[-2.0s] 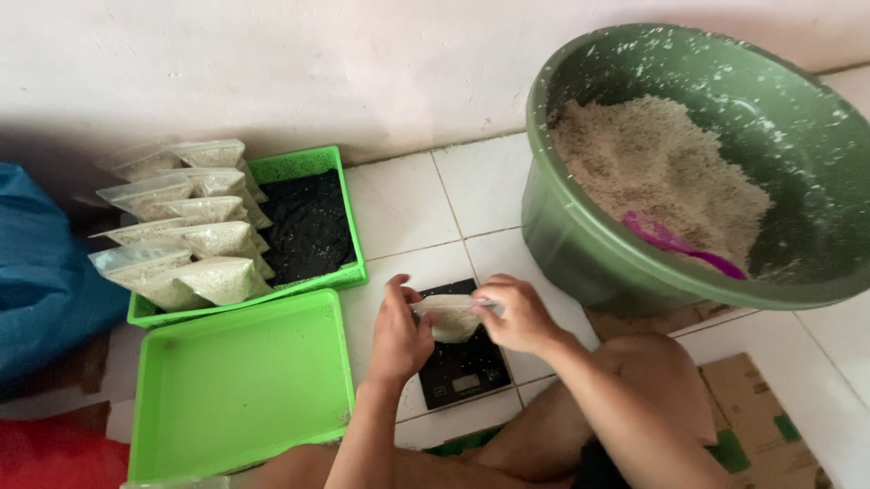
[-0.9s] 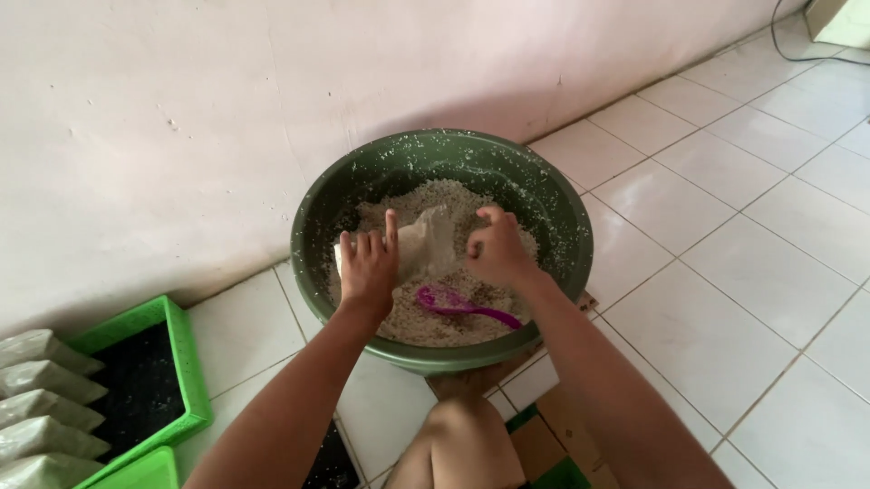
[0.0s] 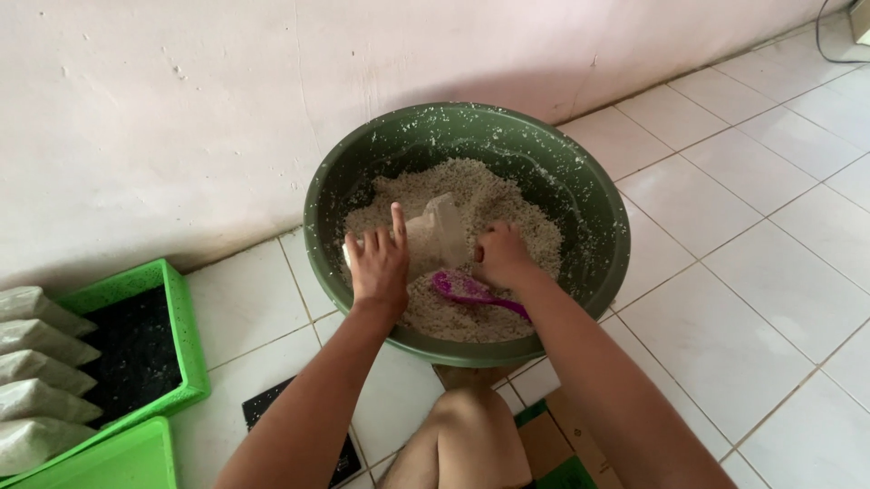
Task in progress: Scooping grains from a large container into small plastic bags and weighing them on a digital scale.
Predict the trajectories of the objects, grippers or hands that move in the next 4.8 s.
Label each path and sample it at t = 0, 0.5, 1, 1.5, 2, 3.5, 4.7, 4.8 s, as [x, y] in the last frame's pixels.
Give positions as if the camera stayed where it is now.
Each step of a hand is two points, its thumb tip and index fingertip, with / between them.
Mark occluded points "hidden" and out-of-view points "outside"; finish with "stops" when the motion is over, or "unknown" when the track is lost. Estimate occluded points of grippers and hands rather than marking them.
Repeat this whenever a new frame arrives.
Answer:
clear zip bag filled with grains: [421, 239] [433, 256] [438, 261] [439, 262] [439, 256] [422, 256] [428, 263] [429, 262]
left hand: [386, 281]/[392, 206] [395, 289]/[411, 214] [398, 290]/[421, 219] [399, 290]/[420, 219] [399, 286]/[417, 213] [401, 258]/[427, 257] [409, 262]/[430, 265] [410, 263]/[431, 266]
right hand: [477, 268]/[483, 262] [474, 251]/[483, 253] [483, 256]/[485, 215] [484, 245]/[490, 227] [488, 245]/[500, 228] [477, 252]/[480, 242] [478, 222]/[482, 185] [478, 220]/[485, 175]

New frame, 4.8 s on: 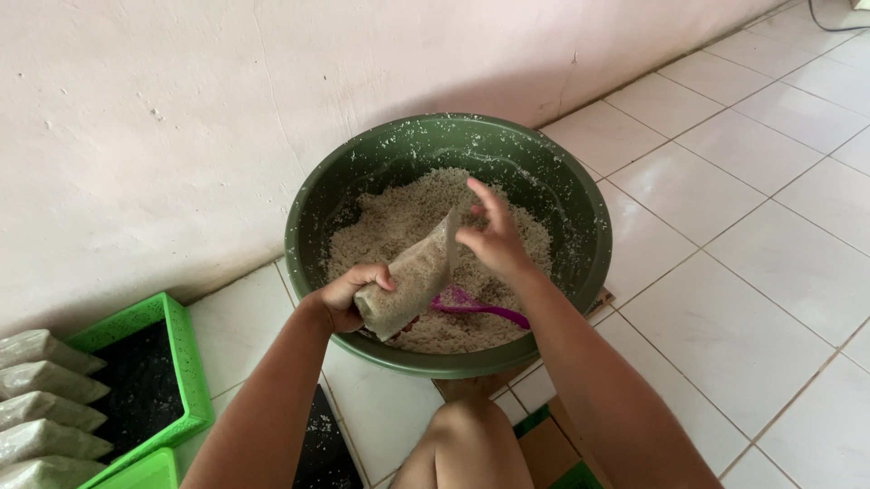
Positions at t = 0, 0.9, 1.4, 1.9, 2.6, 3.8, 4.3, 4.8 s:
clear zip bag filled with grains: [409, 278] [468, 218] [483, 216] [488, 220] [490, 216] [521, 205] [517, 209] [510, 212]
left hand: [388, 282]/[413, 282] [508, 232]/[439, 208] [457, 212]/[426, 182] [412, 205]/[381, 193] [423, 209]/[418, 200] [492, 245]/[453, 222] [473, 244]/[456, 228] [475, 234]/[466, 243]
right hand: [456, 232]/[460, 187] [470, 210]/[451, 224] [509, 165]/[489, 193] [511, 185]/[488, 198] [511, 188]/[501, 210] [531, 183]/[537, 211] [528, 191]/[529, 210] [526, 191]/[523, 211]

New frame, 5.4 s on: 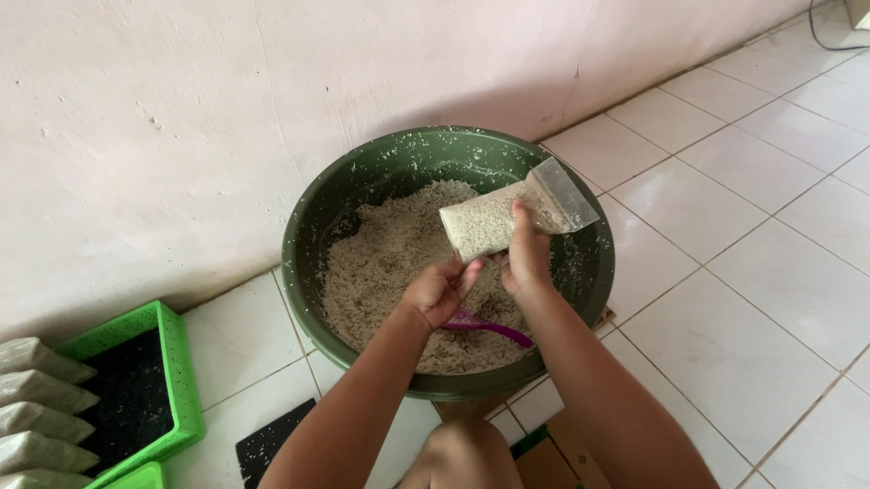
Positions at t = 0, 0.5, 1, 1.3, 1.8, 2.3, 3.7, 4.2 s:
clear zip bag filled with grains: [507, 217] [493, 215] [472, 233] [467, 249] [459, 258] [442, 251] [430, 254] [392, 340]
left hand: [459, 263]/[461, 261] [440, 232]/[420, 211] [432, 217]/[407, 183] [420, 243]/[402, 240] [433, 210]/[407, 192] [466, 260]/[453, 259] [457, 292]/[426, 261] [251, 449]/[185, 375]
right hand: [518, 204]/[515, 219] [464, 215]/[495, 204] [460, 228]/[470, 257] [454, 218]/[475, 247] [448, 230]/[469, 263] [490, 207]/[463, 233] [447, 242]/[446, 242] [342, 434]/[340, 385]

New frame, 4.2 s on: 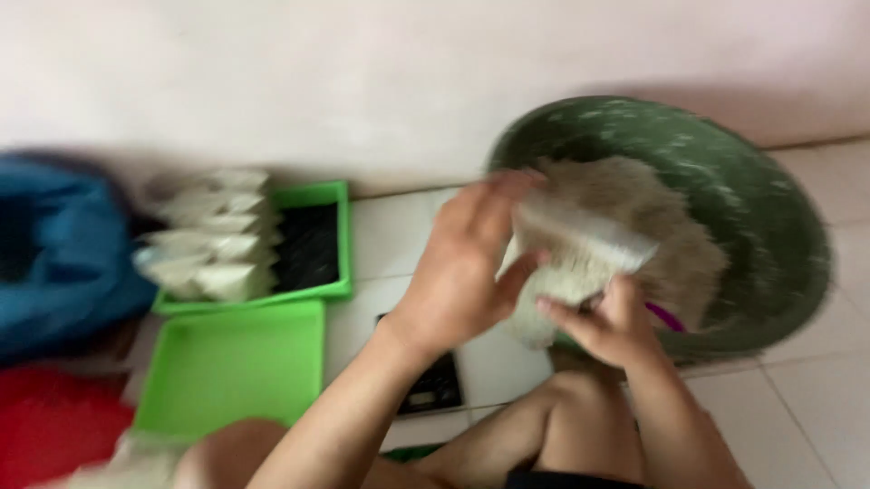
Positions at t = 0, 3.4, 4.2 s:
clear zip bag filled with grains: [571, 269] [321, 193] [321, 193]
left hand: [540, 268]/[536, 185] [449, 244]/[450, 231] [613, 179]/[621, 193]
right hand: [548, 311]/[555, 273] [481, 390]/[476, 379] [621, 187]/[594, 179]

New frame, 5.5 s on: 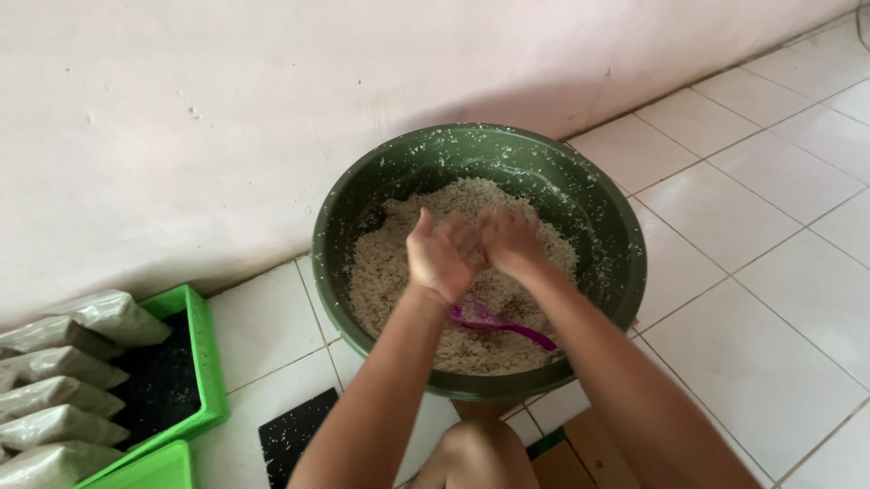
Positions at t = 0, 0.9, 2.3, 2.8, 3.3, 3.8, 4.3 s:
clear plastic zip bag: hidden hidden outside outside [241, 435] [236, 444] [258, 469]
left hand: [429, 205]/[476, 204] [222, 479]/[213, 423] outside outside [228, 449]/[191, 390] [212, 465]/[184, 388] outside/[201, 418]
right hand: [482, 182]/[447, 180] [368, 426]/[359, 395] [265, 488]/[261, 449] [317, 442]/[307, 411] outside/[284, 411] outside/[271, 414] outside/[264, 405]

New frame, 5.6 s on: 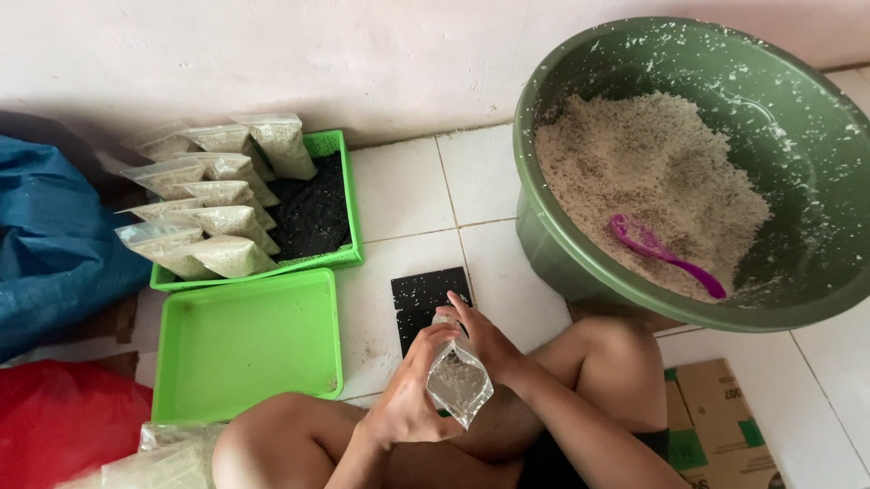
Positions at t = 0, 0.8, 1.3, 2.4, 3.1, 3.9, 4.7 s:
clear plastic zip bag: [458, 378] [469, 325] [667, 192] [636, 185] [643, 182] stops
purple plastic scoop: [662, 254] [662, 254] [664, 263] [698, 228] [743, 201] [754, 150] [750, 226]
left hand: [458, 421]/[456, 335] [511, 376]/[454, 264] [685, 241]/[652, 130] [666, 227]/[627, 138] [669, 228]/[602, 132] [666, 222]/[586, 123] [668, 225]/[597, 123]
right hand: [447, 344]/[451, 295] [625, 294]/[626, 267] [683, 272]/[691, 266] [706, 228]/[727, 240] [779, 214]/[785, 237] [794, 173]/[789, 217] [795, 228]/[800, 247]

